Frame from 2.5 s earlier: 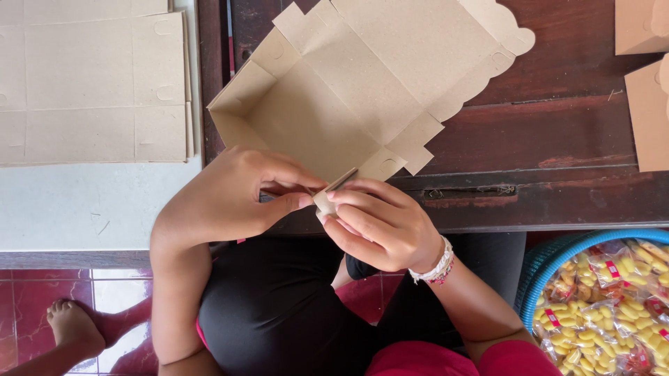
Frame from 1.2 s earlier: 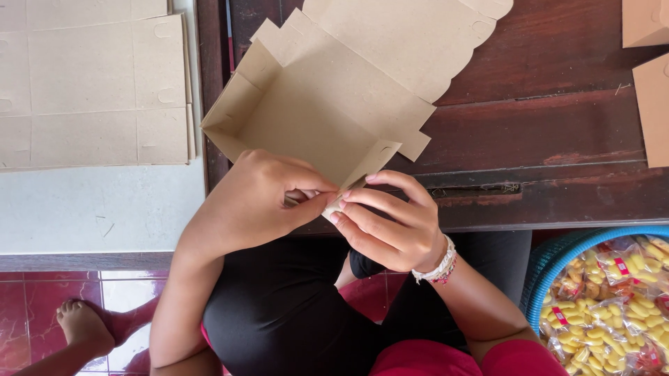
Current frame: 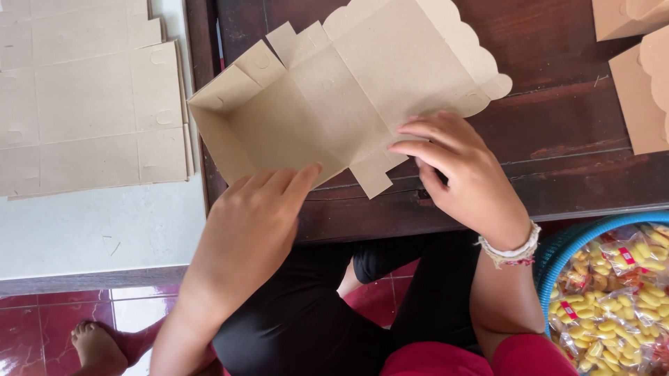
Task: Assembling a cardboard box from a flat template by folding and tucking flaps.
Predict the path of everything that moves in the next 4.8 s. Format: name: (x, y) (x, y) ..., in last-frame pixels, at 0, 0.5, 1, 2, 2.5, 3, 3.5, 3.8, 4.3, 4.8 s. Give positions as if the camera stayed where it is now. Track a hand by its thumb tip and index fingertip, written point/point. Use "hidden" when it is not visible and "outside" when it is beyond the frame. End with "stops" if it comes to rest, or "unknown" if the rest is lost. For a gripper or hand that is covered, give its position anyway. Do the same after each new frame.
brown cardboard box with scalloped lid: (340, 104) (340, 98) (361, 104) (312, 88) (307, 87) (282, 97) (280, 103) (282, 105) (296, 107) (300, 104)
left hand: (273, 204)/(311, 176) (285, 188)/(295, 191) (297, 196)/(302, 211) (327, 182)/(321, 172) (315, 171)/(324, 177) (325, 161)/(330, 164) (325, 161)/(334, 169) (331, 159)/(346, 162) (337, 159)/(357, 159) (335, 163)/(353, 162)
right hand: (423, 152)/(394, 150) (414, 149)/(403, 160) (413, 143)/(398, 149) (336, 154)/(327, 181) (327, 176)/(331, 203) (368, 171)/(344, 177) (370, 169)/(353, 178) (354, 181)/(359, 197) stops

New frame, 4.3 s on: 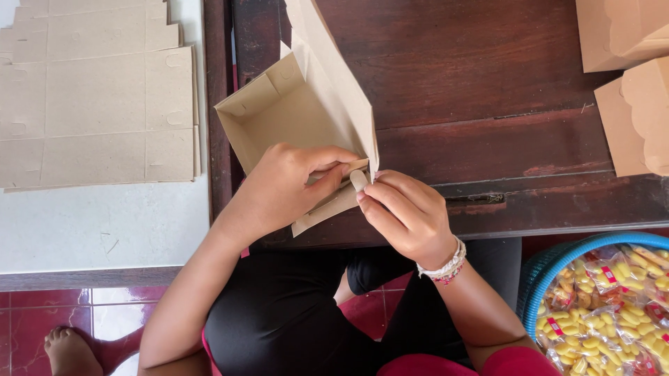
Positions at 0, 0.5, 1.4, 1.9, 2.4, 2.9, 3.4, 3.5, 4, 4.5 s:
brown cardboard box with scalloped lid: (308, 115) (311, 113) (318, 111) (309, 110) (299, 116) (299, 119) (288, 120) (287, 120) (292, 121) (297, 126)
left hand: (343, 167)/(362, 167) (341, 170)/(358, 170) (354, 169)/(365, 169) (346, 162)/(359, 163) (342, 176)/(347, 185) (328, 180)/(320, 194) (322, 167)/(307, 183) (322, 164)/(306, 183) (351, 176)/(354, 182) (317, 197)/(325, 202)
right hand: (362, 188)/(366, 205) (363, 186)/(365, 204) (360, 192)/(360, 202) (360, 194)/(349, 196) (360, 197)/(355, 206) (378, 181)/(369, 200) (366, 192)/(359, 198) (362, 193)/(358, 198) (365, 189)/(356, 198) (361, 190)/(394, 203)

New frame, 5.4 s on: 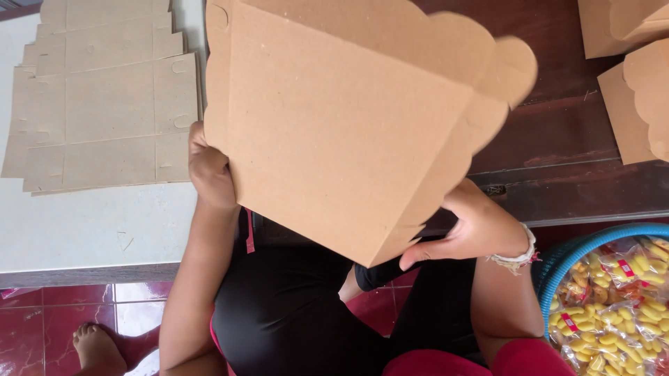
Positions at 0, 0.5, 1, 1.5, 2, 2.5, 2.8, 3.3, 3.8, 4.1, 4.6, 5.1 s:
brown cardboard box with scalloped lid: (350, 125) (399, 117) (375, 111) (360, 108) (367, 102) (348, 97) (350, 94) (350, 88) (346, 91) (338, 88) (333, 90) (332, 92)
left hand: (229, 160)/(206, 160) (302, 169)/(231, 119) (330, 163)/(374, 153) (314, 144)/(321, 159) (393, 151)/(390, 167) (375, 150)/(351, 164) (371, 156)/(361, 166) (392, 149)/(381, 156) (386, 155)/(373, 164) (375, 156)/(363, 164) (370, 152)/(365, 159) (372, 157)/(369, 162)
right hand: (406, 265)/(401, 202) (410, 193)/(407, 212) (405, 188)/(402, 199) (401, 193)/(406, 208) (404, 200)/(397, 186) (374, 196)/(384, 213) (369, 193)/(377, 214) (383, 192)/(380, 202) (382, 188)/(381, 203) (381, 187)/(379, 201) (380, 189)/(379, 204) (378, 188)/(381, 207)

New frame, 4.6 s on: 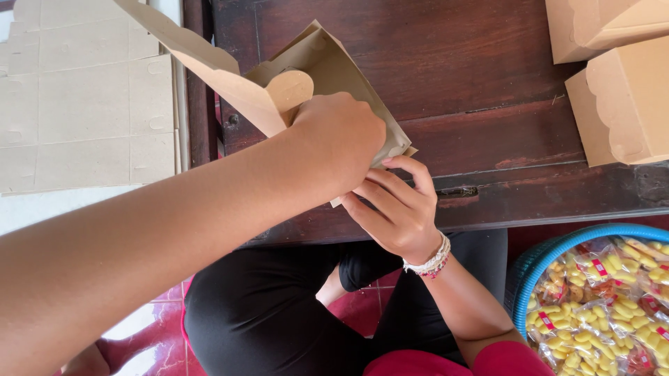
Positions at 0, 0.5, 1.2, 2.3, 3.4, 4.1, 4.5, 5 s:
brown cardboard box with scalloped lid: (303, 89) (303, 91) (302, 93) (305, 97) (306, 99) (333, 99) (346, 80) (364, 51)
left hand: (344, 150)/(338, 157) (346, 154)/(343, 160) (345, 158)/(342, 164) (347, 155)/(345, 164) (354, 191)/(355, 169) (361, 220)/(377, 166) (373, 142)/(379, 104) (422, 146)/(411, 156)
right hand: (348, 186)/(348, 200) (347, 184)/(351, 204) (344, 184)/(350, 203) (347, 176)/(353, 196) (361, 165)/(380, 186) (368, 170)/(376, 170) (371, 172)/(375, 173) (388, 165)/(401, 173)

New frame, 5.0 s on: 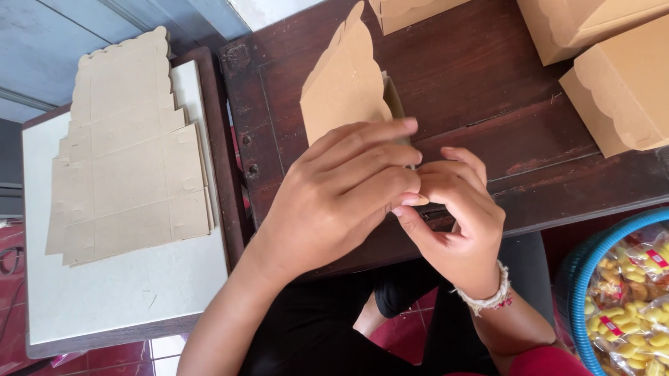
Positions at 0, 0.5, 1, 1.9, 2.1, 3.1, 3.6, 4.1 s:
brown cardboard box with scalloped lid: (350, 104) (369, 139) (365, 170) (355, 177) (339, 180) (334, 171) (334, 165) (344, 145)
left hand: (414, 179)/(406, 189) (397, 196)/(384, 203) (376, 213)/(375, 230) (362, 230)/(363, 251) (346, 245)/(345, 266) (355, 257)/(363, 250) (352, 262)/(362, 245) (342, 257)/(353, 242)
right hand: (393, 195)/(406, 201) (386, 219)/(404, 232) (393, 250)/(409, 253) (379, 251)/(392, 262) (372, 259)/(382, 274) (382, 247)/(384, 258) (373, 248)/(380, 263) (356, 255)/(363, 261)

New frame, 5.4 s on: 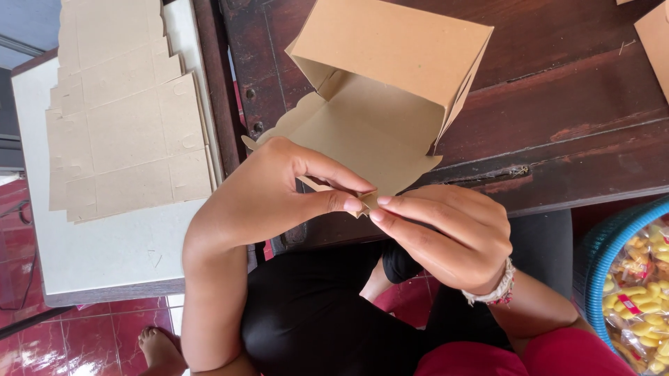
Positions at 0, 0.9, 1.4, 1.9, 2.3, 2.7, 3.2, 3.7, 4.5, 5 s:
brown cardboard box with scalloped lid: (371, 99) (371, 102) (359, 107) (393, 139) (383, 151) (362, 109) (395, 84) (369, 73) stops
left hand: (361, 202)/(376, 197) (356, 195)/(348, 201) (374, 206)/(381, 198) (327, 183)/(322, 176) (281, 230)/(287, 214) (313, 172)/(301, 158) (415, 169)/(418, 160) (419, 135)/(416, 124) (419, 135)/(413, 130) (425, 140)/(419, 128)
right hand: (378, 209)/(378, 215) (380, 201)/(384, 191) (383, 206)/(381, 208) (528, 188)/(549, 193) (532, 74)/(525, 9) (522, 183)/(562, 175) (422, 161)/(468, 151) (464, 141)/(472, 133) (467, 130)/(461, 133) (452, 124)/(461, 138)

